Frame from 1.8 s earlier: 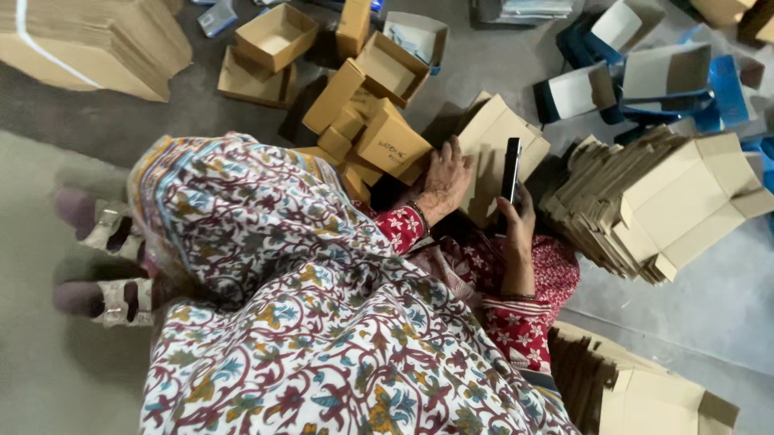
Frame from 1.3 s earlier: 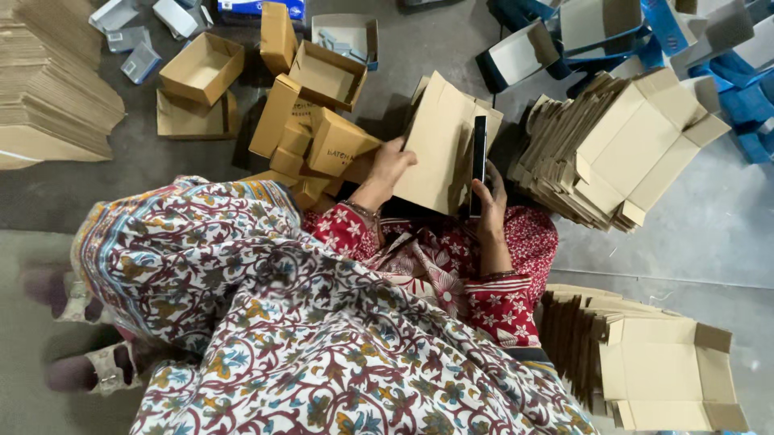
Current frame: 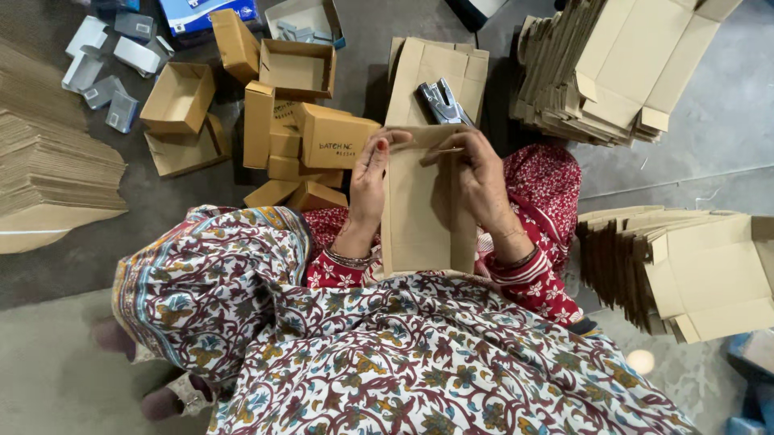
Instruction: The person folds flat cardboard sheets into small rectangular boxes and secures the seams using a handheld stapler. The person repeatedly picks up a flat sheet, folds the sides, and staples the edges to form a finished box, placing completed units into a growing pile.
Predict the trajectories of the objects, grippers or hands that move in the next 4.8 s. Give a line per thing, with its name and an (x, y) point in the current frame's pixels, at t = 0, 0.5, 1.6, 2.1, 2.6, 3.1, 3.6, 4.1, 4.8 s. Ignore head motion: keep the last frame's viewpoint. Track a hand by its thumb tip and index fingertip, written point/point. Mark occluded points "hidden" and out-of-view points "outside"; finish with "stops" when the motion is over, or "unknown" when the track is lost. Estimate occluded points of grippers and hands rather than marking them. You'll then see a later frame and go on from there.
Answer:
metal plier stapler: (443, 105) (443, 105) (452, 130) (462, 207) (468, 213) (468, 244) (469, 247) (480, 141) (503, 138)
foldable cardboard box blank: (427, 203) (428, 198) (401, 181) (406, 177) (429, 196) (436, 197) (447, 203) (452, 163) (485, 209)
left hand: (385, 140)/(409, 137) (390, 140)/(409, 111) (382, 205)/(396, 157) (404, 211)/(412, 165) (435, 237)/(440, 189) (440, 234)/(445, 187) (449, 238)/(456, 194) (434, 210)/(392, 127) (471, 190)/(482, 150)
right hand: (461, 160)/(449, 145) (429, 152)/(439, 144) (451, 159)/(467, 136) (470, 264)/(455, 237) (478, 260)/(458, 242) (487, 289)/(457, 257) (469, 287)/(465, 281) (471, 178)/(498, 140) (516, 180)/(503, 172)

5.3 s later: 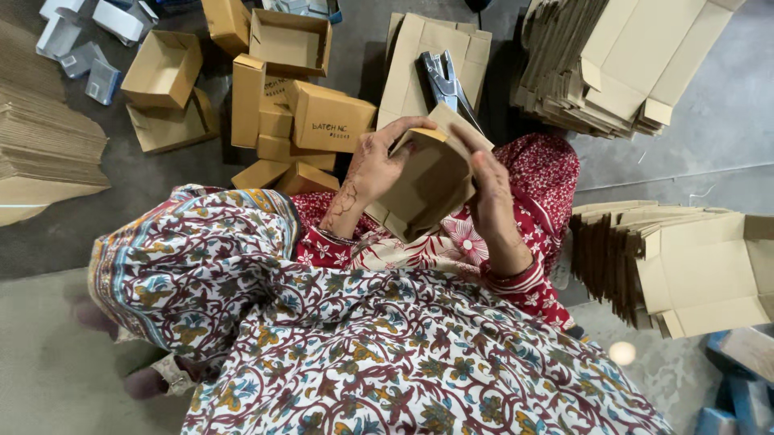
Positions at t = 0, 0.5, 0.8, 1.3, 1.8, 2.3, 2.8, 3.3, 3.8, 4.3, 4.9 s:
metal plier stapler: (445, 85) (445, 85) (445, 85) (445, 85) (449, 95) (457, 186) (462, 191) (456, 196) (535, 176) (584, 158) (547, 181)
foldable cardboard box blank: (426, 179) (431, 179) (428, 190) (418, 188) (372, 159) (373, 161) (380, 167) (388, 168) (429, 112) (455, 103) (455, 103)
left hand: (414, 144)/(431, 122) (405, 154)/(419, 121) (426, 169)/(444, 134) (406, 129)/(437, 134) (341, 111)/(379, 95) (373, 154)/(395, 119) (403, 187)/(412, 146) (415, 185)/(422, 145) (407, 79)/(416, 52) (536, 198)/(542, 152) (487, 165)/(508, 132)
right hand: (480, 153)/(457, 131) (441, 171)/(439, 159) (443, 171)/(452, 161) (449, 140)/(450, 131) (448, 132)/(463, 111) (479, 230)/(435, 218) (480, 234)/(446, 222) (456, 247)/(442, 220) (504, 204)/(540, 167) (542, 180)/(576, 152) (537, 222)/(549, 178)

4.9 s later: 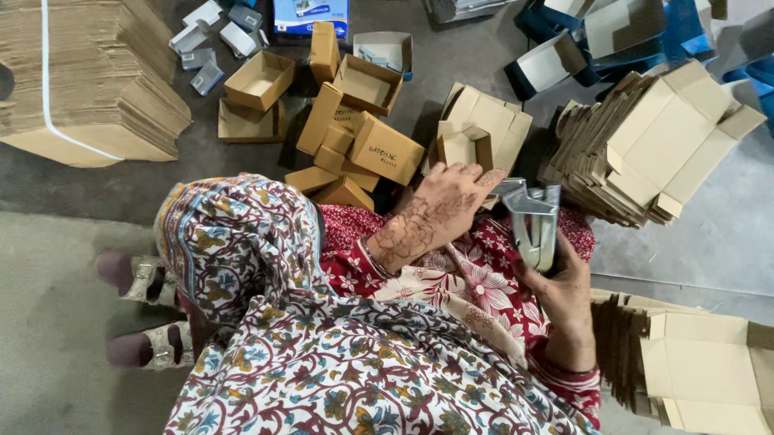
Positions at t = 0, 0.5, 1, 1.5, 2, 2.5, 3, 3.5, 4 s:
metal plier stapler: (532, 224) (510, 318) (511, 228) (544, 169) (389, 103) (300, 19) outside outside outside
blue and white tray of staples: (382, 52) (382, 52) (382, 52) (382, 52) (382, 52) (382, 52) (382, 52) outside outside
left hand: (482, 199)/(505, 174) (484, 309)/(520, 290) (515, 241)/(498, 229) (498, 214)/(508, 178) (386, 95)/(412, 111) (280, 14)/(330, 44) outside/(356, 23) outside/(368, 24) outside/(366, 27)
right hand: (520, 266)/(537, 229) (454, 276)/(425, 265) (520, 242)/(519, 221) (608, 126)/(582, 114) (475, 19)/(448, 23) outside outside outside outside

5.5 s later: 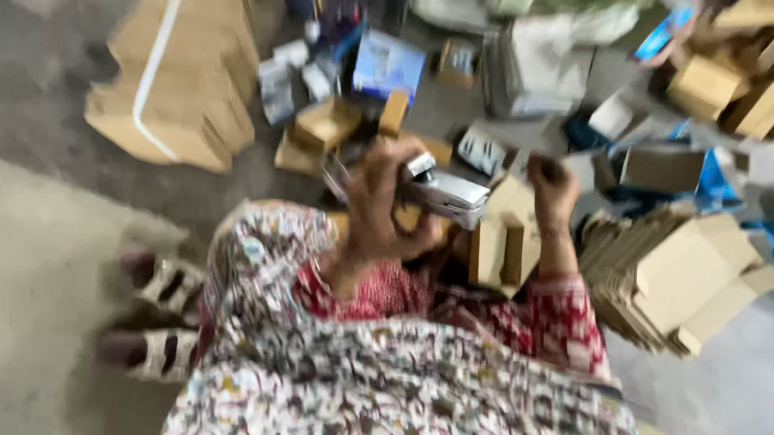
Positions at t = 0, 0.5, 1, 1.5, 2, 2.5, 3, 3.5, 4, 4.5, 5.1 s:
metal plier stapler: (438, 191) (483, 263) (529, 282) (545, 285) (540, 274) (539, 264) (536, 255) (539, 253) (538, 252) (537, 253) (520, 268)
strip of staples: hidden (560, 241) (598, 311) (644, 336) (590, 295) (586, 279) (581, 266) (573, 264) (586, 264) (579, 256) hidden
left hand: (434, 191)/(427, 155) (491, 254)/(505, 249) (545, 240)/(561, 257) (553, 290)/(549, 276) (548, 295)/(546, 272) (549, 289)/(538, 259) (546, 275)/(530, 261) (545, 278)/(532, 257) (546, 270)/(534, 259) (547, 270)/(535, 261) (522, 283)/(527, 259)
right hand: (531, 156)/(529, 153) (571, 255)/(585, 238) (619, 322)/(628, 316) (650, 358)/(651, 342) (605, 304)/(614, 303) (606, 297)/(611, 277) (594, 291)/(601, 274) (577, 285)/(591, 267) (593, 281)/(601, 265) (587, 273)/(594, 259) (540, 273)/(568, 237)

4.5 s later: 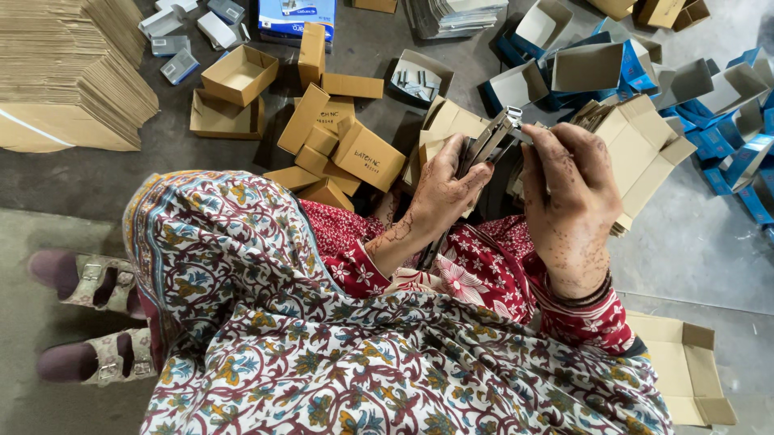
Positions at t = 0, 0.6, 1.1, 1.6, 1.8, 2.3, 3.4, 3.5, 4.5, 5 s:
metal plier stapler: (484, 150) (471, 167) (479, 176) (486, 179) (485, 176) (479, 177) (493, 185) (501, 192) (492, 270) (527, 210)
left hand: (495, 163)/(484, 160) (476, 182)/(476, 161) (482, 189)/(480, 167) (485, 197)/(486, 171) (484, 195)/(483, 170) (478, 181)/(484, 161) (480, 205)/(483, 155) (486, 204)/(491, 166) (518, 278)/(514, 262) (509, 240)/(516, 208)
right hand: (529, 151)/(532, 134) (489, 166)/(508, 122) (508, 158)/(502, 136) (514, 166)/(505, 142) (511, 165)/(507, 136) (502, 163)/(519, 125) (516, 178)/(529, 141) (532, 179)/(549, 141) (494, 232)/(522, 216) (537, 205)/(566, 181)

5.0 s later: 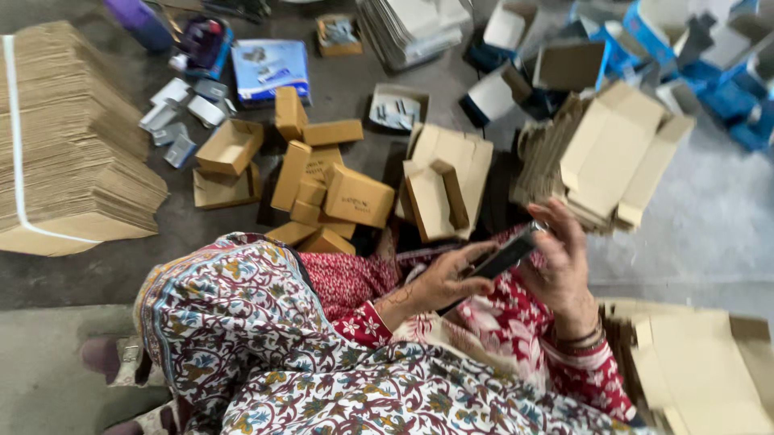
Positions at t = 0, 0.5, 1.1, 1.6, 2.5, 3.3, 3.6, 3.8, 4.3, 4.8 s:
metal plier stapler: (502, 257) (458, 198) (534, 169) (483, 142) (478, 148) (478, 148) (478, 148) (474, 153) (481, 244) (468, 265)
foldable cardboard box blank: (437, 199) (437, 199) (452, 180) (444, 185) (444, 237) (428, 264) (408, 236) (399, 228) (388, 220) (399, 239)
left hand: (494, 286)/(500, 246) (440, 197)/(451, 211) (451, 184)/(433, 145) (420, 168)/(418, 145) (427, 190)/(429, 187) (414, 207)/(446, 208) (371, 180)/(411, 181) (365, 178)/(400, 174) (379, 226)/(402, 201) (405, 262)/(419, 228)
right hand: (512, 250)/(529, 228) (460, 235)/(488, 193) (511, 197)/(512, 187) (468, 180)/(502, 147) (478, 200)/(481, 195) (440, 220)/(445, 214) (457, 183)/(487, 154) (456, 198)/(490, 161) (493, 312)/(446, 288) (468, 323)/(438, 297)

